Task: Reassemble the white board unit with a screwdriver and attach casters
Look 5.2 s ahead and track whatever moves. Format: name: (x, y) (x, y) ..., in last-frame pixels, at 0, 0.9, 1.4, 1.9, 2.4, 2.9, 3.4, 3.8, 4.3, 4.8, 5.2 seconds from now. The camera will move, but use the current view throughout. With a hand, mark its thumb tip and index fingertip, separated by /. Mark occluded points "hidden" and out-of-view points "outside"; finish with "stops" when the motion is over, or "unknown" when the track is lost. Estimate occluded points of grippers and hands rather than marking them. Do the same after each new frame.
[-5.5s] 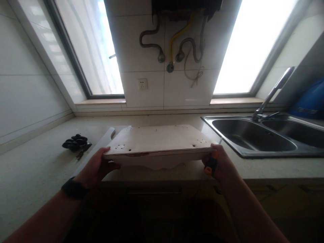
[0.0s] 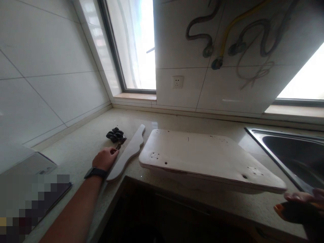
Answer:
orange and black screwdriver: hidden hidden (211, 183) (205, 184) (204, 184) (203, 187) (208, 185) (218, 177) (214, 176) stops
dark metal screw: (117, 148) (141, 147) (156, 172) (158, 175) (160, 175) (158, 172) (157, 169) (161, 158) (165, 160) stops
left hand: (119, 151)/(116, 152) (142, 151)/(139, 146) (158, 174)/(158, 163) (160, 178)/(163, 162) (161, 178)/(168, 166) (160, 178)/(164, 162) (159, 172)/(161, 157) (161, 155)/(162, 151) (164, 156)/(167, 153) (166, 159)/(168, 158) (163, 164)/(168, 162)

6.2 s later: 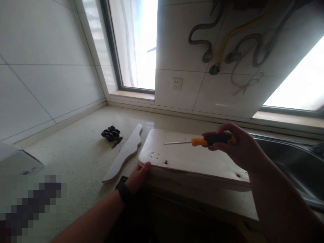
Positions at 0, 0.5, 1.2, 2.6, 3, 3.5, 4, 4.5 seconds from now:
orange and black screwdriver: (197, 141) (190, 140) (170, 136) (172, 135) stops
left hand: (149, 160)/(151, 155) (151, 160)/(153, 158) (151, 160)/(153, 160) (151, 160)/(153, 160) (151, 160)/(153, 160) (150, 161)/(153, 161) (161, 174)/(159, 159) (163, 174)/(159, 156)
right hand: (211, 143)/(218, 135) (199, 122)/(204, 124) (168, 122)/(165, 115) (172, 121)/(169, 112) (176, 119)/(170, 106) (172, 118)/(175, 114) (171, 124)/(171, 115) (171, 117)/(168, 108)

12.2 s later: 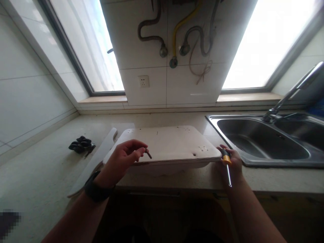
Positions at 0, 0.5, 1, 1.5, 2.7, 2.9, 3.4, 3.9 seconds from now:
orange and black screwdriver: hidden (239, 185) hidden hidden hidden hidden hidden (230, 165)
dark metal screw: (149, 154) (167, 155) (166, 155) (166, 151) (193, 156) stops
left hand: (145, 149)/(145, 147) (168, 150)/(167, 150) (166, 150)/(166, 149) (167, 146)/(166, 146) (197, 157)/(197, 156) (195, 157)/(195, 155) (200, 202)/(203, 202) (177, 202)/(185, 201)

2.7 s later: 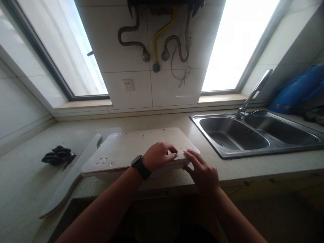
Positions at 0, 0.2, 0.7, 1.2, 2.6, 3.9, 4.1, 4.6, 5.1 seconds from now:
orange and black screwdriver: hidden hidden hidden (206, 159) (182, 127) (174, 127) (173, 127) (175, 127) (176, 127)
left hand: (178, 155)/(179, 154) (177, 155)/(177, 154) (181, 197)/(183, 196) (162, 200)/(169, 198) (150, 171)/(148, 161) stops
right hand: (188, 163)/(186, 153) (188, 163)/(186, 153) (188, 163)/(186, 153) (197, 156)/(196, 148) (184, 114)/(187, 104) (167, 114)/(167, 108) (171, 114)/(165, 103) (172, 114)/(166, 106) (172, 114)/(169, 105)

